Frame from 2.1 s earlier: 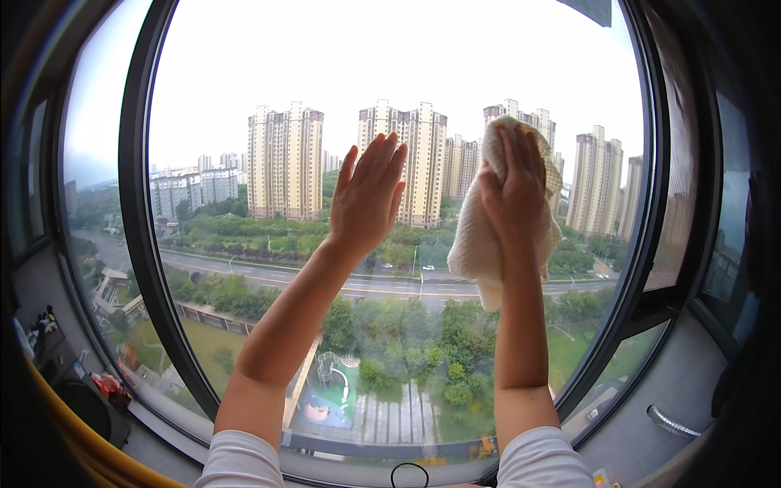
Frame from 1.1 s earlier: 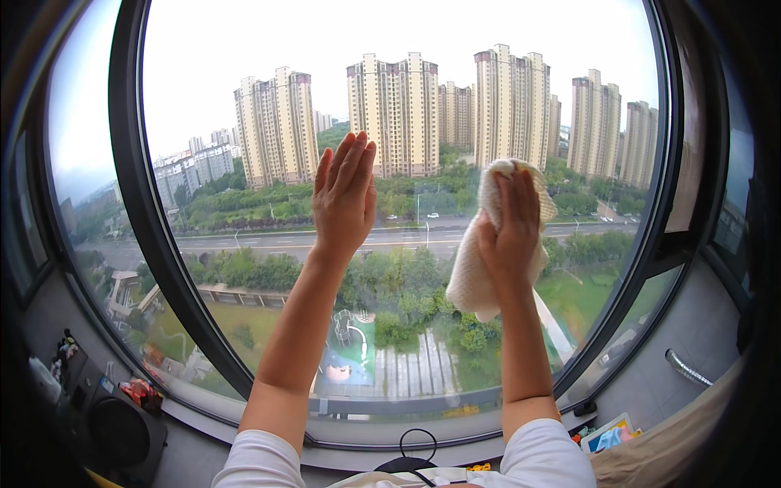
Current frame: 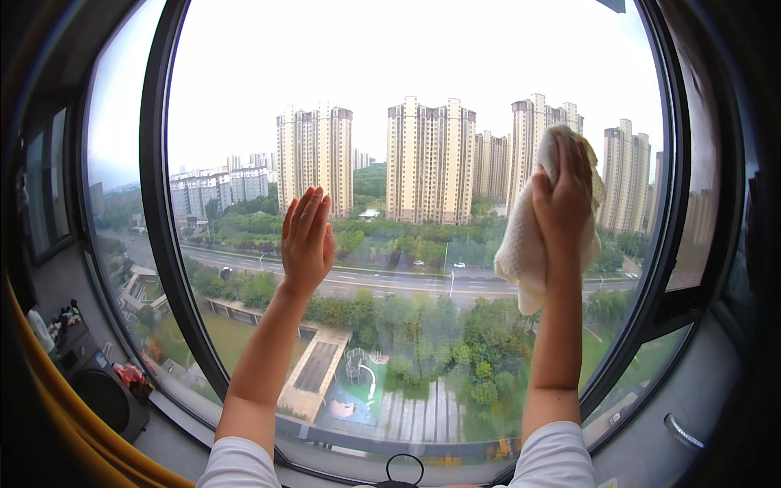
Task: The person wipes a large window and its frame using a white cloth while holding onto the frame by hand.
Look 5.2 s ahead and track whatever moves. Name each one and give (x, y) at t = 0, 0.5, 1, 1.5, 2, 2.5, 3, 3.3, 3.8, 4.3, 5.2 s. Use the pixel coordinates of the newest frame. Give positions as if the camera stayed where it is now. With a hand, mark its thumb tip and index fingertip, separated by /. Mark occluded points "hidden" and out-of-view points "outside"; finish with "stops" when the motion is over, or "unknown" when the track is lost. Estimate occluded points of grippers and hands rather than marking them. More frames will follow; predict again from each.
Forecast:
white textured cloth: (549, 217) (533, 206) (350, 212) (410, 203) (318, 187) (305, 164) (255, 196) (321, 193) (218, 180) (201, 218) (180, 231)
left hand: (324, 224)/(327, 196) (334, 228)/(338, 201) (269, 196)/(271, 173) (243, 183)/(248, 161) (209, 175)/(213, 154) (195, 182)/(197, 160) (172, 190)/(170, 167) (173, 188)/(169, 167) (167, 202)/(168, 182) (160, 201)/(159, 184) (152, 239)/(153, 227)
right hand: (547, 172)/(561, 140) (542, 151)/(562, 119) (324, 179)/(327, 136) (407, 143)/(429, 104) (306, 143)/(312, 107) (289, 109)/(306, 74) (227, 174)/(225, 141) (317, 145)/(323, 103) (194, 162)/(186, 134) (189, 203)/(183, 174) (168, 214)/(159, 194)

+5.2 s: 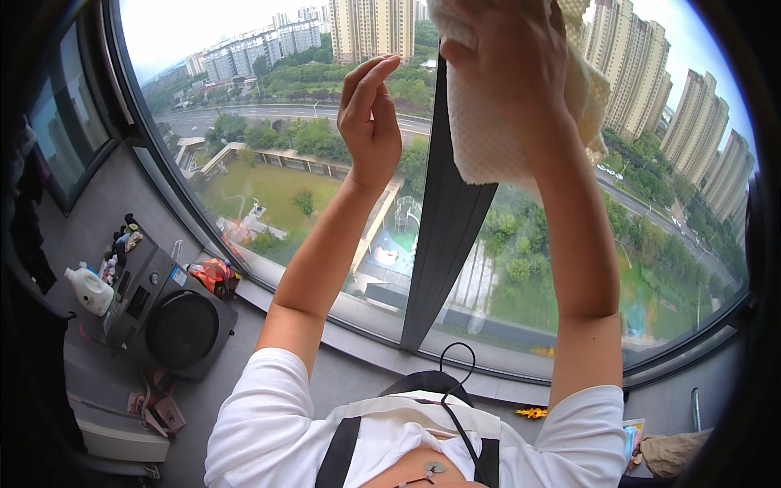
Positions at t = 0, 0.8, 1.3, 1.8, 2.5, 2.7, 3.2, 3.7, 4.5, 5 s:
white textured cloth: (517, 88) (455, 307) (497, 166) (555, 101) (489, 266) (538, 177) (522, 233) (533, 186) (664, 234) (580, 99)
left hand: (378, 84)/(395, 60) (392, 194)/(412, 182) (411, 164)/(429, 145) (425, 161)/(429, 138) (440, 220)/(441, 197) (458, 194)/(460, 168) (464, 188)/(467, 164) (462, 188)/(460, 160) (458, 193)/(451, 167) (462, 196)/(458, 171)
right hand: (459, 42)/outside (423, 305)/(414, 298) (490, 117)/(497, 82) (551, 33)/outside (479, 252)/(477, 233) (524, 141)/(550, 111) (493, 226)/(494, 192) (501, 169)/(504, 124) (696, 198)/(708, 192) (552, 48)/(566, 7)

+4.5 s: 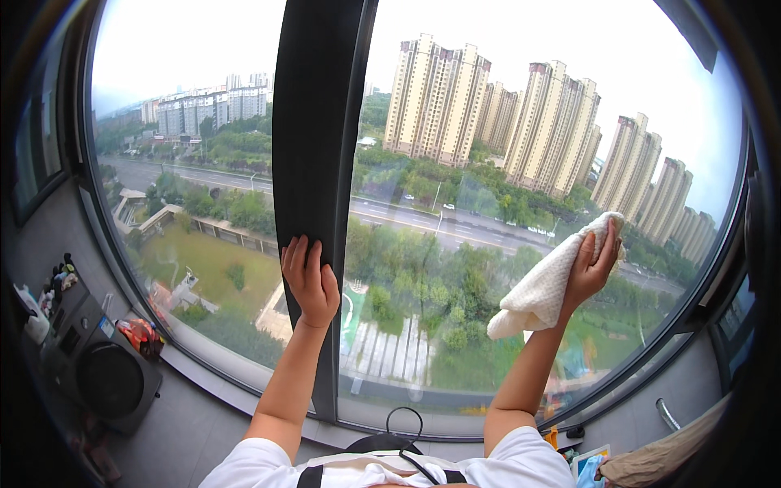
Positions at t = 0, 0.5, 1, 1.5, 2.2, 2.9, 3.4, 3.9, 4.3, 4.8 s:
white textured cloth: (558, 278) (426, 165) (493, 175) (626, 249) (549, 213) (564, 196) (567, 198) (604, 178) (609, 186) (504, 109)
left hand: (325, 266)/(317, 242) (330, 269)/(325, 246) (323, 258)/(329, 244) (327, 253)/(333, 240) (329, 259)/(336, 248) (332, 263)/(342, 251) (325, 259)/(334, 249) unknown
right hand: (592, 233)/(607, 223) (401, 122)/(410, 77) (479, 136)/(488, 89) (655, 203)/(666, 208) (521, 173)/(534, 127) (552, 156)/(554, 112) (560, 161)/(566, 117) (610, 123)/(624, 92) (636, 129)/(651, 109) (473, 39)/(484, 3)

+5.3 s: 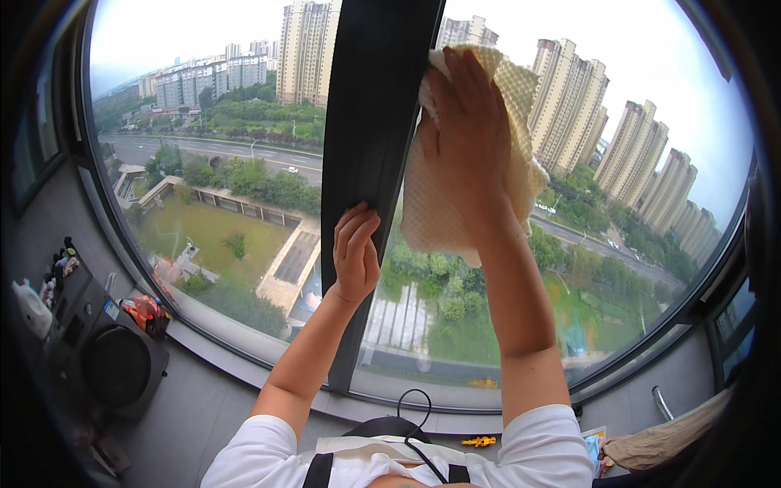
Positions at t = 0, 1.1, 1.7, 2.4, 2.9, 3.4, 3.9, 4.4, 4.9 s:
white textured cloth: (471, 154) (449, 254) (467, 311) (408, 326) (436, 302) (531, 287) (571, 294) (460, 214) (582, 281)
left hand: (365, 234)/(375, 218) (375, 240)/(389, 225) (373, 237)/(388, 219) (372, 232)/(383, 214) (364, 233)/(369, 211) (364, 247)/(357, 222) (365, 256)/(359, 231) (366, 254)/(354, 229) (365, 249)/(351, 224)
right hand: (430, 114)/(431, 74) (427, 230)/(452, 213) (463, 298)/(468, 282) (385, 325)/(373, 307) (415, 297)/(405, 277) (520, 279)/(541, 254) (598, 272)/(623, 263) (415, 214)/(428, 164) (599, 258)/(626, 245)

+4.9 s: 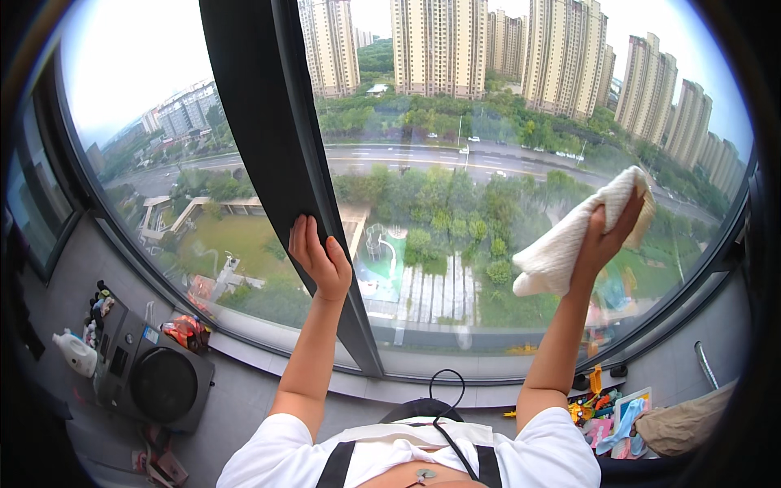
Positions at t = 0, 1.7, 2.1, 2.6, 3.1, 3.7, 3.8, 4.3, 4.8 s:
white textured cloth: (583, 234) (580, 238) (621, 248) (519, 202) (647, 225) (671, 240) (662, 236) (593, 185) (647, 187)
left hand: (330, 238)/(309, 217) (388, 229)/(379, 201) (404, 231)/(397, 204) (400, 230)/(396, 205) (481, 244)/(486, 223) (479, 240)/(479, 217) (481, 241)/(481, 219) (489, 243)/(501, 234) (472, 223)/(484, 216)
right hand: (600, 204)/(632, 184) (565, 232)/(593, 200) (641, 228)/(662, 209) (473, 208)/(489, 156) (645, 203)/(671, 181) (681, 220)/(696, 208) (661, 220)/(678, 201) (544, 190)/(566, 134) (644, 163)/(666, 133)

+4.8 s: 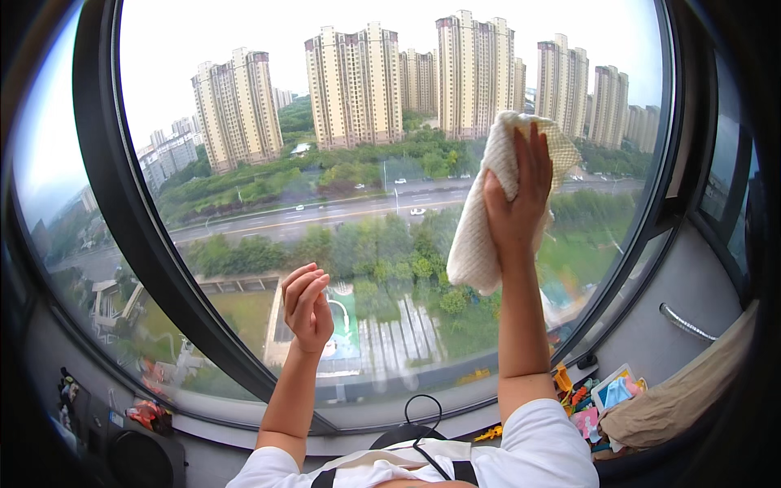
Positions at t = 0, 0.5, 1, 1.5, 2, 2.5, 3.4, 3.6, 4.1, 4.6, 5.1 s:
white textured cloth: (508, 198) (473, 210) (599, 201) (635, 206) (632, 230) (637, 216) (635, 183) (637, 192) (610, 213) (489, 262) (569, 235)
left hand: (319, 286)/(327, 278) (356, 290)/(365, 280) (451, 279)/(457, 269) (508, 275)/(509, 262) (505, 271)/(508, 260) (513, 270)/(516, 263) (518, 272)/(525, 267) (518, 273)/(529, 266) (481, 273)/(488, 267) (399, 277)/(402, 265) (398, 278)/(404, 264)
right hand: (497, 173)/(519, 130) (434, 214)/(438, 160) (594, 184)/(608, 154) (638, 188)/(647, 166) (637, 215)/(647, 196) (640, 197)/(651, 181) (639, 157)/(649, 135) (650, 164)/(657, 152) (616, 181)/(629, 161) (459, 284)/(462, 236) (576, 205)/(597, 179)

